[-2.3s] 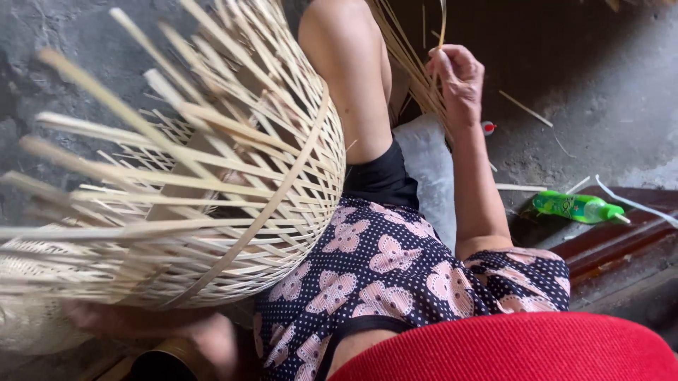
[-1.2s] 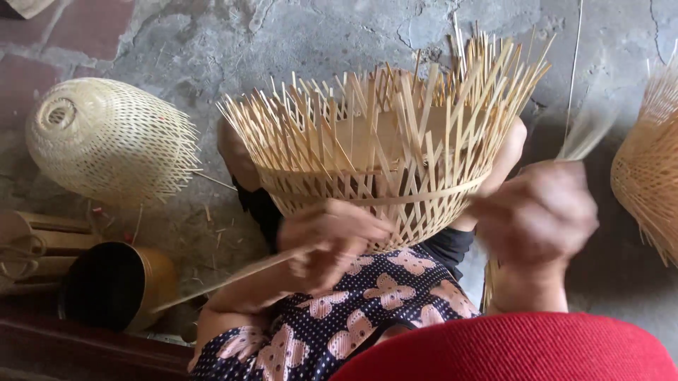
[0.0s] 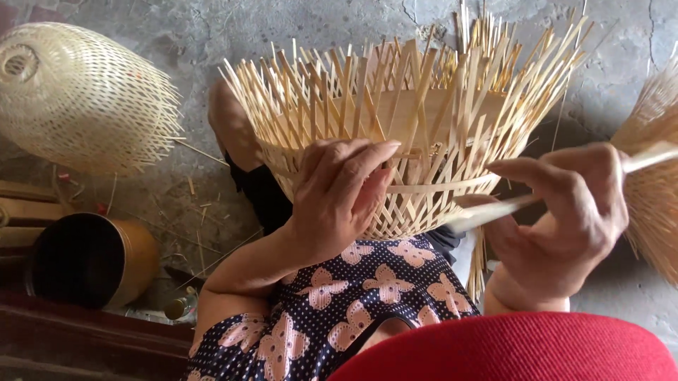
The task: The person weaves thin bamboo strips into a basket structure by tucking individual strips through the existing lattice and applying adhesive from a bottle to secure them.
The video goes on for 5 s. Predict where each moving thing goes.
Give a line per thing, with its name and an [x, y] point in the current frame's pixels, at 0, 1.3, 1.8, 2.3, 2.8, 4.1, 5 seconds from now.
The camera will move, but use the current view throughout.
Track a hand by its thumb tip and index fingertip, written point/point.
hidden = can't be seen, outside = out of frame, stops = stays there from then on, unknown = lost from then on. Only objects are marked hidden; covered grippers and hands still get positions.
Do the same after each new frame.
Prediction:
unfinished woven bamboo basket: [381, 143] [394, 143] [388, 141] [387, 141] [389, 139] [390, 134] [394, 130]
long thin bamboo strip: [572, 185] [462, 173] [472, 157] [414, 210] [447, 157] [534, 135] [537, 129]
left hand: [392, 173]/[387, 150] [396, 152]/[386, 129] [397, 147]/[382, 140] [392, 143]/[379, 140] [405, 159]/[395, 145] [399, 144]/[388, 142] [400, 144]/[386, 144]
right hand: [460, 176]/[484, 170] [427, 160]/[425, 149] [422, 135]/[430, 131] [407, 156]/[407, 138] [446, 144]/[449, 142] [462, 147]/[479, 153] [441, 138]/[459, 136]

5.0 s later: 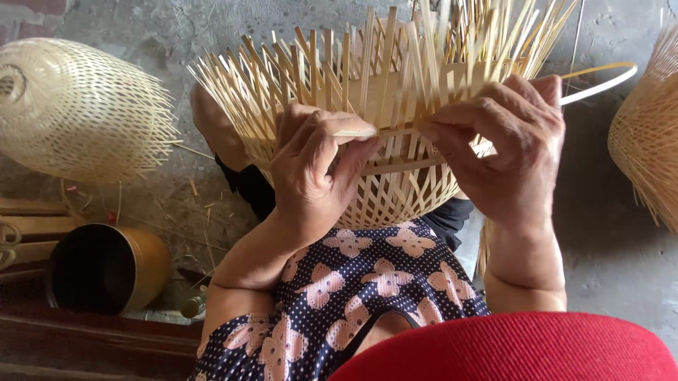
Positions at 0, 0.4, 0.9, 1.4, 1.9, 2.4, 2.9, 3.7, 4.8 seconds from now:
unfinished woven bamboo basket: [371, 122] [369, 126] [366, 128] [371, 131] [370, 131] [367, 133] [363, 133] [368, 130] [372, 132]
long thin bamboo strip: [519, 109] [530, 128] [525, 126] [531, 136] [512, 125] [506, 126] [499, 122] [517, 104] [510, 106]
left hand: [379, 136]/[362, 138] [381, 141]/[370, 133] [374, 148]/[366, 136] [374, 148]/[367, 133] [368, 145]/[366, 132] [362, 143]/[362, 128] [366, 145]/[363, 126] [384, 152]/[362, 122] [401, 163]/[341, 123]
right hand: [421, 126]/[439, 122] [432, 136]/[451, 137] [427, 138]/[445, 138] [439, 141]/[454, 146] [437, 135]/[450, 150] [446, 129]/[455, 148] [416, 130]/[432, 143] [415, 126]/[428, 129] [420, 112]/[425, 113]

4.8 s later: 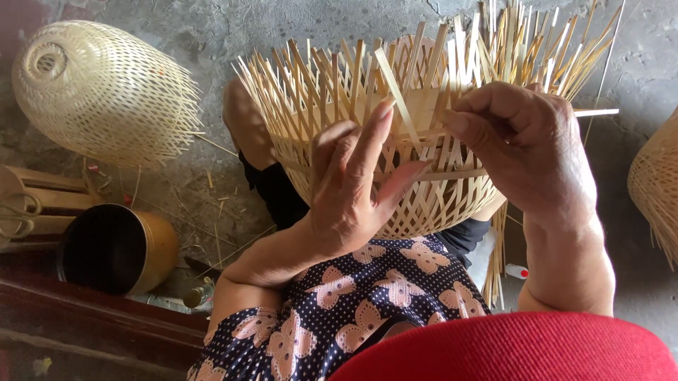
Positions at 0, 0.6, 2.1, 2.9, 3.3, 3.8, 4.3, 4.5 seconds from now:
unfinished woven bamboo basket: [403, 132] [400, 134] [413, 120] [452, 136] [429, 162] [398, 152] [395, 141] [393, 141]
long thin bamboo strip: [540, 116] [536, 121] [469, 102] [530, 135] [575, 159] [546, 113] [539, 114] [535, 114]
white glue bottle with red nozzle: [516, 272] [516, 272] [516, 272] [587, 273] outside [637, 126] [495, 162] [487, 158]
left hand: [427, 165]/[380, 118] [418, 157]/[376, 111] [353, 147]/[347, 131] [398, 158]/[392, 144] [410, 176]/[413, 160] [401, 169]/[397, 145] [408, 165]/[405, 144] [409, 166]/[406, 143]
right hand: [451, 117]/[454, 118] [442, 116]/[454, 115] [580, 210]/[613, 213] [537, 260]/[545, 277] [616, 239]/[653, 238] [554, 136]/[616, 106] [469, 197]/[498, 154] [466, 194]/[490, 154]

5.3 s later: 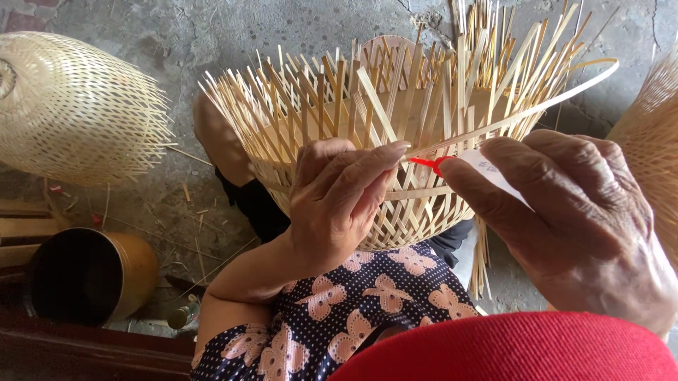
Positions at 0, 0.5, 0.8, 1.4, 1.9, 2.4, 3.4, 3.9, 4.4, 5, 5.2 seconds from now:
unfinished woven bamboo basket: [381, 146] [373, 147] [374, 137] [395, 141] [386, 139] [385, 144] [389, 145] [393, 149] [390, 143] [400, 146] [396, 143]
long thin bamboo strip: [524, 112] [522, 120] [527, 126] [548, 135] [533, 117] [534, 123] [569, 157] [562, 171] [564, 150] [567, 168] [567, 170]
white glue bottle with red nozzle: [482, 176] [658, 152] [591, 184] [517, 270] [505, 258] hidden hidden hidden hidden hidden hidden
left hand: [400, 173]/[395, 149] [392, 169]/[392, 146] [397, 162]/[395, 141] [397, 166]/[398, 149] [394, 161]/[399, 137] [389, 160]/[398, 137] [384, 160]/[394, 145] [387, 163]/[396, 148] [394, 169]/[399, 146] [404, 159]/[407, 153] [407, 156]/[415, 151]
right hand: [481, 204]/[448, 159] [644, 174]/[659, 148] [591, 176]/[607, 168] [535, 240]/[565, 260] [544, 232]/[574, 254] [505, 146]/[517, 131] [427, 141]/[449, 121] [422, 153]/[442, 134] [432, 160]/[442, 154] [442, 162]/[450, 149] [428, 147]/[443, 139]

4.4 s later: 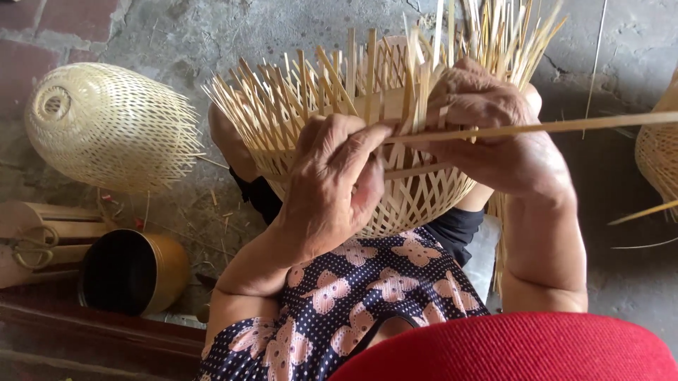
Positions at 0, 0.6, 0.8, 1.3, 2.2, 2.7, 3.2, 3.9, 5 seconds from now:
long thin bamboo strip: [540, 127] [543, 145] [542, 146] [538, 130] [534, 159] [534, 140] [526, 122] [528, 118] [535, 122]
left hand: [379, 156]/[377, 133] [385, 146]/[383, 139] [387, 143]/[391, 136] [380, 137]/[401, 114] [380, 147]/[381, 120] [381, 145]/[382, 119] [384, 144]/[378, 100] [396, 137]/[382, 102] [399, 137]/[380, 111]
right hand: [417, 147]/[426, 140] [416, 145]/[423, 133] [407, 134]/[420, 124] [419, 129]/[429, 118] [422, 135]/[435, 120] [422, 141]/[437, 128] [412, 140]/[417, 110] [412, 149]/[424, 131] [433, 147]/[440, 122]

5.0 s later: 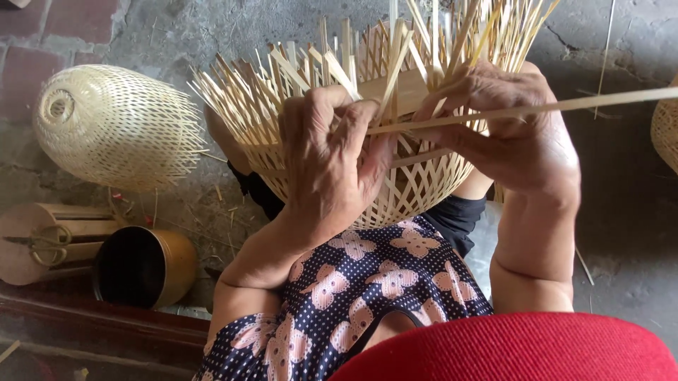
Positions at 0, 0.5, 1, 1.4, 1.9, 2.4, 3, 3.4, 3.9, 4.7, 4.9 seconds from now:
unfinished woven bamboo basket: [369, 122] [365, 119] [366, 123] [363, 125] [364, 129] [363, 127] [355, 133] [353, 138] [355, 138] [345, 140] [347, 136]
long thin bamboo strip: [535, 109] [529, 110] [532, 114] [522, 149] [532, 168] [534, 130] [525, 145] [521, 135] [526, 152] [494, 94] [486, 86]
left hand: [392, 130]/[370, 104] [392, 129]/[379, 117] [391, 128]/[374, 117] [390, 123]/[374, 114] [389, 137]/[379, 138] [393, 143]/[385, 125] [388, 149]/[362, 142] [384, 151]/[358, 150] [384, 148]/[362, 139] [368, 129]/[352, 131] [369, 124]/[352, 122]
right hand: [426, 140]/[430, 114] [414, 110]/[431, 97] [405, 112]/[411, 90] [409, 121]/[413, 98] [381, 122]/[394, 101] [380, 122]/[388, 93] [369, 127]/[381, 76] [380, 133]/[391, 111] [406, 126]/[414, 127] [424, 117]/[444, 105] [417, 110]/[426, 106]

